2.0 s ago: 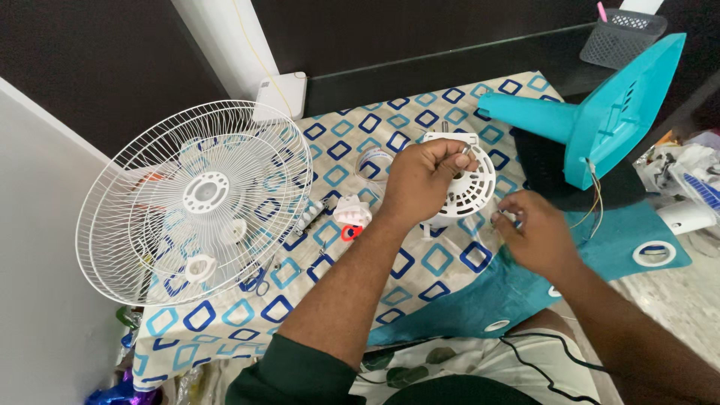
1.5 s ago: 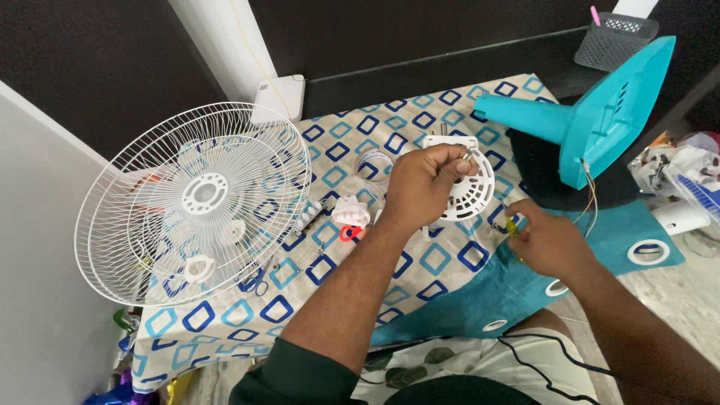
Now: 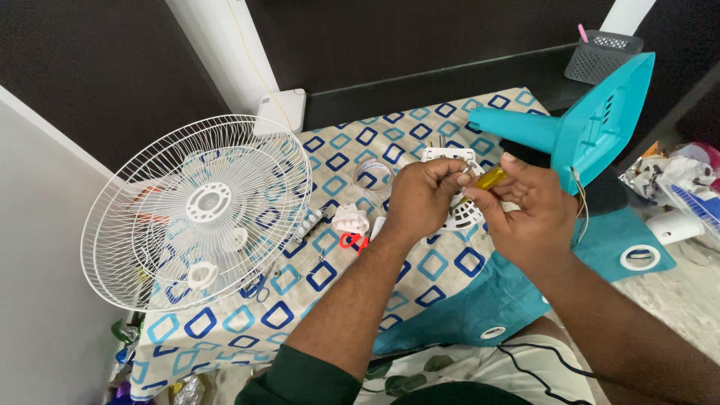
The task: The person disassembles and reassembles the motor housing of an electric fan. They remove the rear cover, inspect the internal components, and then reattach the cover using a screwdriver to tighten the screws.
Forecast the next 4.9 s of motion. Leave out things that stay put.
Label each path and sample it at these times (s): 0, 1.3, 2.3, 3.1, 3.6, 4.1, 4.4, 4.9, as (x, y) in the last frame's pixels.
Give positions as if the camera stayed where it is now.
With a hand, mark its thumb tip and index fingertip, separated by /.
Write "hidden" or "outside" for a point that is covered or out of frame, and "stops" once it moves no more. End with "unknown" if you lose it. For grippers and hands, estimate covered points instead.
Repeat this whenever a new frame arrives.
white fan motor housing: (453, 200) (453, 204) (458, 221) (452, 220) (449, 222) (449, 222) (452, 221) (449, 227)
yellow-handled screwdriver: (484, 183) (460, 191) (474, 165) (472, 163) (463, 171) (461, 173) (459, 171) (451, 180)
left hand: (466, 175)/(471, 173) (464, 172)/(469, 169) (465, 166)/(469, 162) (456, 163)/(459, 162) (452, 165)/(456, 162) (453, 169)/(456, 163) (452, 172)/(458, 167) (448, 173)/(454, 174)
right hand: (473, 192)/(505, 161) (465, 191)/(473, 175) (480, 157)/(473, 131) (462, 143)/(476, 102) (468, 144)/(467, 122) (466, 157)/(461, 137) (469, 158)/(461, 137) (456, 178)/(452, 154)

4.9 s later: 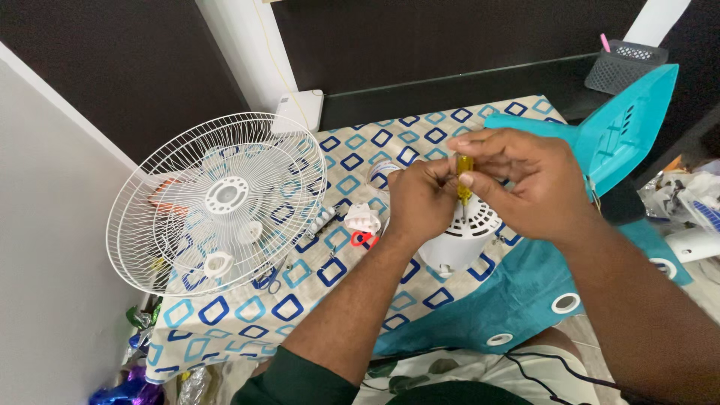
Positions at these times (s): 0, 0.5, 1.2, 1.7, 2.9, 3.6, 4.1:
white fan motor housing: (460, 230) (461, 230) (455, 226) (447, 224) (443, 238) (447, 221) (449, 225)
yellow-handled screwdriver: (465, 182) (476, 176) (558, 155) (496, 213) (500, 218) stops
left hand: (462, 176)/(468, 177) (464, 174)/(471, 169) (462, 174)/(470, 179) (451, 176)/(461, 181) (456, 197)/(459, 187) (453, 177)/(457, 179) (454, 182)/(456, 183)
right hand: (470, 181)/(467, 156) (466, 181)/(480, 152) (564, 124)/(597, 102) (499, 203)/(497, 183) (438, 202)/(440, 198) (516, 211)/(517, 201) (501, 243)/(501, 236)

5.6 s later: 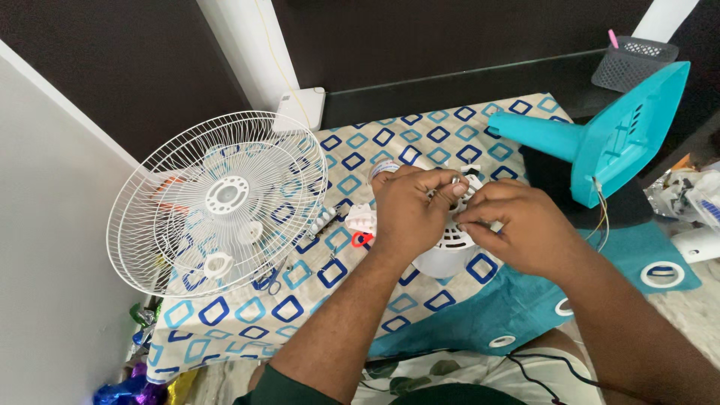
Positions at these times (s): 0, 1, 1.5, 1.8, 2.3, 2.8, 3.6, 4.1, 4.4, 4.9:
yellow-handled screwdriver: (506, 224) (506, 224) (506, 224) (506, 224) (522, 211) (547, 206) (481, 259) (471, 276) (481, 279) (478, 298)
left hand: (462, 186)/(461, 184) (462, 183)/(461, 182) (460, 181)/(462, 181) (458, 181)/(459, 180) (458, 178)/(462, 179) (466, 180)/(467, 180) (463, 176)/(466, 174) (463, 175)/(465, 172) (463, 177)/(463, 177) (460, 174)/(464, 169)
right hand: (465, 235)/(459, 223) (472, 231)/(464, 219) (501, 208)/(495, 194) (528, 223)/(533, 208) (535, 218)/(537, 209) (513, 186)/(556, 99) (468, 194)/(506, 115) (471, 193)/(489, 126) (474, 176)/(494, 140) (474, 180)/(482, 148)

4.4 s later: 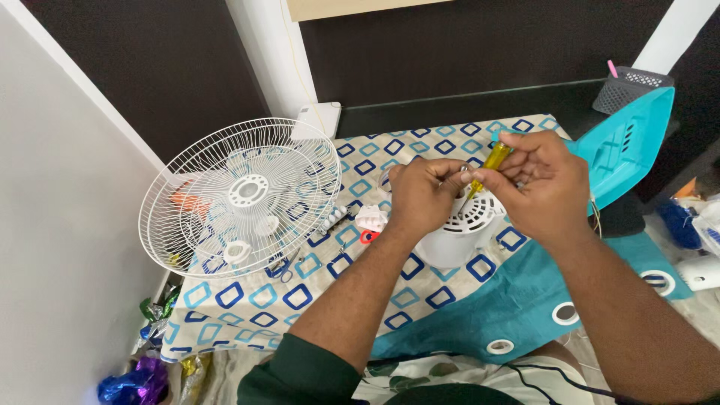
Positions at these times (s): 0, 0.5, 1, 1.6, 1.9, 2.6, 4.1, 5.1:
white fan motor housing: (458, 223) (464, 224) (465, 223) (466, 224) (464, 223) (465, 225) (470, 228) (472, 232)
yellow-handled screwdriver: (486, 171) (481, 177) (494, 170) (488, 174) (474, 177) (479, 176) (499, 179) (493, 174)
right hand: (481, 171)/(500, 138) (481, 173)/(490, 144) (480, 171)/(491, 142) (477, 166)/(486, 142) (470, 178)/(474, 149) (473, 172)/(492, 139) (476, 169)/(490, 152) (473, 184)/(484, 159)

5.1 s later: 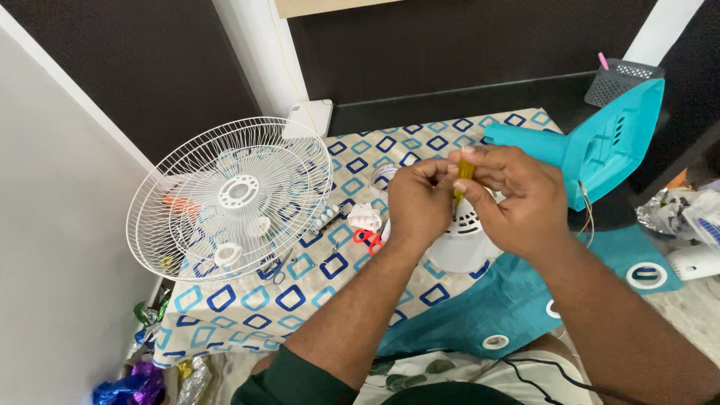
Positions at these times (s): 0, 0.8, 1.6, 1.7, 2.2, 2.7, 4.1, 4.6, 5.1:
yellow-handled screwdriver: (462, 177) (515, 235) (512, 231) (519, 225) (504, 226) (483, 227) (475, 233) (483, 224) (500, 237)
left hand: (460, 170)/(464, 167) (460, 177)/(468, 184) (460, 198)/(466, 199) (458, 197)/(467, 197) (461, 190)/(467, 192) (456, 188)/(460, 189) (458, 188)/(461, 189) (458, 187)/(461, 186) (461, 202)/(464, 199)
right hand: (459, 182)/(468, 157) (506, 240)/(504, 231) (501, 232)/(506, 231) (505, 221)/(510, 220) (469, 236)/(468, 228) (458, 231)/(456, 219) (462, 236)/(458, 229) (471, 228)/(460, 223) (473, 241)/(468, 231)

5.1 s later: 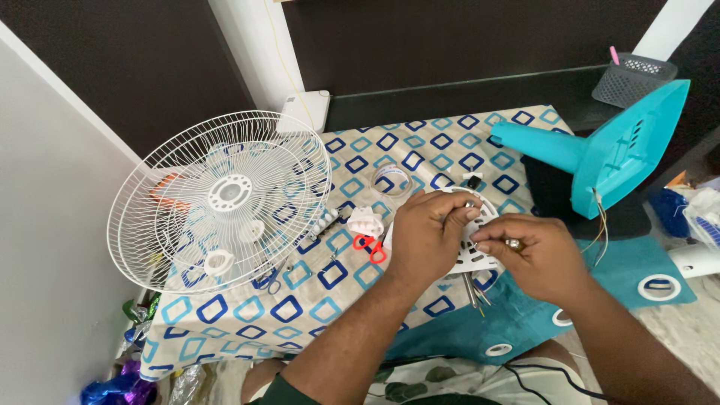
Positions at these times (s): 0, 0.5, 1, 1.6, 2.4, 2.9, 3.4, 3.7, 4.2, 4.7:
yellow-handled screwdriver: (512, 243) (512, 248) (510, 248) (512, 253) (508, 244) (501, 233) (504, 232) (510, 225) (530, 231) (513, 212)
left hand: (474, 208)/(478, 204) (484, 212)/(486, 208) (474, 220)/(486, 201) (469, 230)/(483, 192) (462, 245)/(427, 179) (463, 245)/(430, 180) (461, 243)/(430, 180) (461, 241)/(429, 179) (455, 228)/(446, 173) (474, 198)/(485, 197)
right hand: (483, 246)/(478, 236) (485, 253)/(480, 246) (487, 252)/(485, 243) (487, 249)/(481, 243) (485, 246)/(483, 237) (469, 238)/(484, 245) (472, 243)/(488, 248) (473, 243)/(491, 233) (525, 192)/(512, 191) (526, 182)/(513, 170)

